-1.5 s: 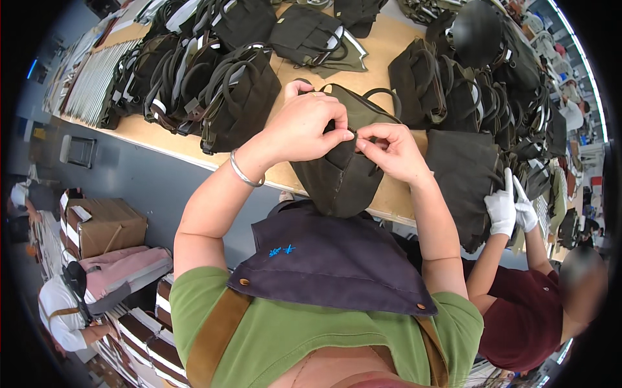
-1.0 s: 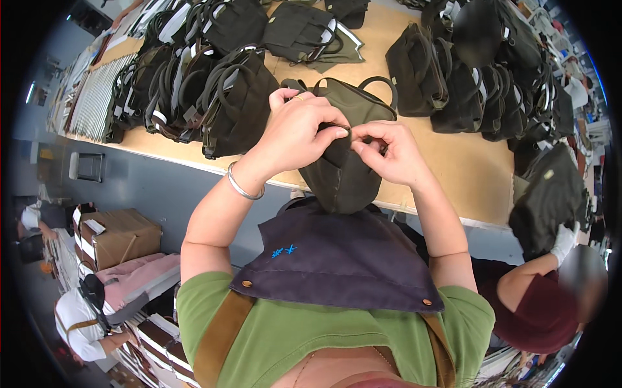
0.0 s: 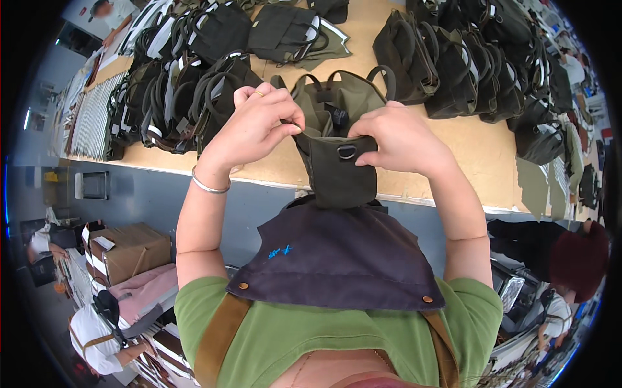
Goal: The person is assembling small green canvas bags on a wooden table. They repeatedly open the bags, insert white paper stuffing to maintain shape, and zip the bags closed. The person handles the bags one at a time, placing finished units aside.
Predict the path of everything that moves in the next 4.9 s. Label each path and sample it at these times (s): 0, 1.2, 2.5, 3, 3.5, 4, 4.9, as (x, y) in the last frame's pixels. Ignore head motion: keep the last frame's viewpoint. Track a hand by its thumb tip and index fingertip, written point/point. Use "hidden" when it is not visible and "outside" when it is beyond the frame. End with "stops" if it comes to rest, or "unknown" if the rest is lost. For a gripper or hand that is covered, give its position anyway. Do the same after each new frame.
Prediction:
dark green canvas bag with olive lining: (339, 144) (347, 148) (456, 175) (503, 167) stops
dark green canvas bag with white interior and loose lining: (285, 33) (285, 33) (285, 33) (285, 33) (282, 34) (295, 1) (345, 129)
left hand: (293, 132)/(297, 125) (340, 149)/(341, 145) (327, 172)/(330, 162) (325, 134)/(327, 122) (314, 56)/(311, 50) outside (347, 150)/(359, 141)
right hand: (364, 160)/(360, 140) (358, 148)/(358, 145) (494, 169)/(492, 146) (518, 166)/(528, 153) (494, 192)/(493, 189) (394, 90)/(409, 67) (406, 129)/(411, 116)

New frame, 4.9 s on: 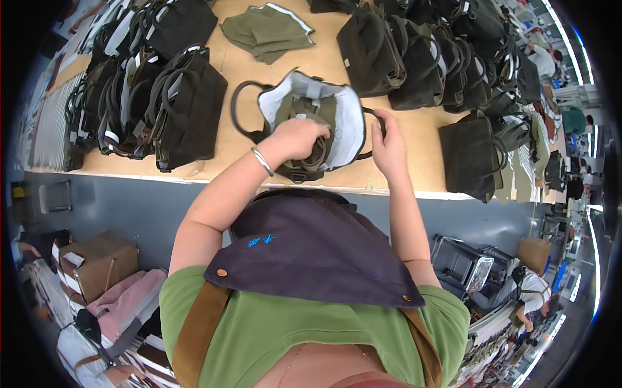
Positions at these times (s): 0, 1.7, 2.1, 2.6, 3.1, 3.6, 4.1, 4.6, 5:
dark green canvas bag with white interior and loose lining: (309, 126) (302, 127) (303, 129) (301, 131) (296, 135) (297, 132) (271, 161) (259, 167) (255, 167)
left hand: (310, 146)/(321, 136) (298, 152)/(304, 150) (303, 147)/(313, 144) (307, 139)/(303, 139) (304, 135)/(300, 133) (316, 164)/(316, 161) (304, 152)/(304, 145) (294, 155)/(289, 147) (299, 161)/(293, 154)
right hand: (372, 123)/(376, 109) (355, 116)/(355, 112) (341, 146)/(326, 129) (331, 154)/(321, 137) (332, 135)/(323, 127) (324, 138)/(319, 134) (316, 128)/(312, 129) (306, 135)/(305, 137) (307, 139)/(307, 139)

